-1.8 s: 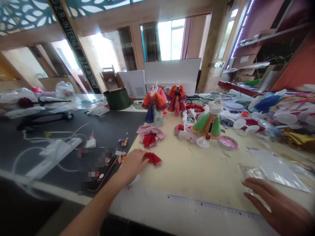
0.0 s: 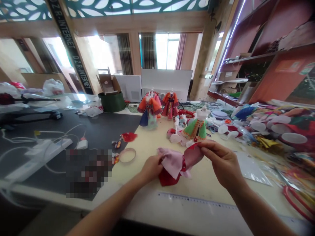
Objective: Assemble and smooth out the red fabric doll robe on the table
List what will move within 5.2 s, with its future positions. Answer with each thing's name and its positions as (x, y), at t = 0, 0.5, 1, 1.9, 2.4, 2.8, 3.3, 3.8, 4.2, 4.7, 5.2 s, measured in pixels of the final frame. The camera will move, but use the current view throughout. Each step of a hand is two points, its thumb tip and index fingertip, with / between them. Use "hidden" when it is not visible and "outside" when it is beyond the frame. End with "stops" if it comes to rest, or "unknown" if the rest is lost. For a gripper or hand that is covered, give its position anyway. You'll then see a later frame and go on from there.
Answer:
red doll robe with pink lining: (177, 164) (178, 192) (177, 192) (176, 176) (184, 194) (170, 187) (171, 181) (173, 176) (173, 175) (171, 170) (173, 175)
left hand: (165, 163)/(168, 159) (153, 173)/(152, 178) (164, 182)/(163, 171) (151, 155)/(151, 157) (134, 167)/(131, 163) (159, 158)/(158, 151) (179, 163)/(182, 160) (180, 162)/(185, 159) (181, 155)/(182, 159) (175, 148)/(174, 152) (171, 145)/(172, 146)
right hand: (203, 147)/(200, 144) (223, 190)/(219, 186) (170, 174)/(172, 183) (210, 153)/(210, 157) (242, 162)/(240, 158) (192, 157)/(189, 154) (190, 165)/(185, 155) (190, 158)/(188, 158) (189, 156)/(189, 159) (187, 157)/(190, 162) (193, 153)/(193, 155)

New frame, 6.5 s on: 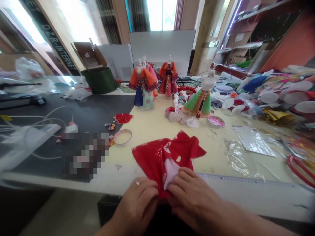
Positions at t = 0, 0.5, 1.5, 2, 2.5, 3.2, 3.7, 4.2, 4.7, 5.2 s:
red doll robe with pink lining: (168, 159) (172, 169) (180, 168) (172, 162) (173, 163) (172, 161) (172, 165) (168, 163) stops
left hand: (152, 196)/(160, 198) (160, 201)/(166, 187) (137, 135)/(142, 134) (151, 106)/(151, 107) (152, 163)/(149, 158) (140, 152)/(142, 152) (148, 144)/(149, 147) (148, 141)/(150, 143) (150, 143)/(153, 141) (150, 143)/(153, 143)
right hand: (173, 202)/(170, 194) (199, 217)/(186, 219) (208, 235)/outside unknown

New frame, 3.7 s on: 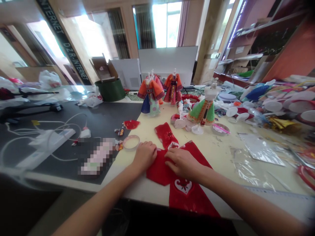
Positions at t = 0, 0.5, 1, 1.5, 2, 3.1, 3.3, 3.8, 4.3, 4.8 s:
left hand: (155, 149)/(156, 152) (155, 146)/(157, 148) (157, 148)/(160, 146) (158, 148)/(160, 149) (158, 148)/(161, 149) stops
right hand: (167, 161)/(167, 163) (164, 149)/(162, 151) (165, 150)/(161, 150) (164, 151)/(160, 151) (163, 150)/(160, 151) (162, 150)/(160, 151) (162, 149)/(161, 151) (164, 149)/(162, 150) stops

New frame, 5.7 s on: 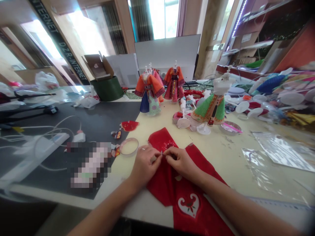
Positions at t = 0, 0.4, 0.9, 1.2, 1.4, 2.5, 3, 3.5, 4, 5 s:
left hand: (160, 155)/(161, 157) (158, 154)/(158, 158) (155, 152)/(155, 155) (157, 151)/(157, 156) (157, 150)/(160, 155) (159, 154)/(161, 159) (159, 156)/(161, 162) (155, 154)/(158, 159) (153, 149)/(156, 152) (161, 154)/(163, 153)
right hand: (167, 157)/(163, 158) (166, 157)/(163, 160) (167, 156)/(164, 158) (165, 155)/(162, 157) (165, 155)/(162, 157) (163, 158)/(163, 159) (166, 160)/(168, 164) (169, 163)/(170, 165) (166, 159)/(166, 158) (166, 155)/(164, 155)

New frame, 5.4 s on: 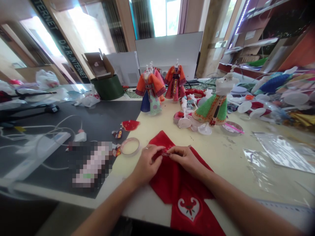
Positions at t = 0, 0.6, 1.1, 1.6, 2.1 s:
left hand: (160, 155)/(165, 148) (161, 155)/(161, 157) (162, 158)/(164, 160) stops

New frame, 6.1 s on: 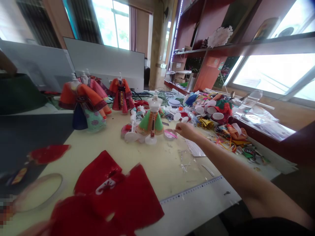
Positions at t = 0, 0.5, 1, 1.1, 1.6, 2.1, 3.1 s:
red doll robe with pink lining: (112, 206) (112, 206) (112, 206) (112, 206) (118, 212) (127, 199) (125, 199)
right hand: (174, 129)/(174, 127) (171, 131)/(172, 128) (169, 135)/(170, 138) (161, 148)/(160, 151) (144, 169)/(145, 173) (154, 169)/(154, 171) (154, 170)/(149, 167)

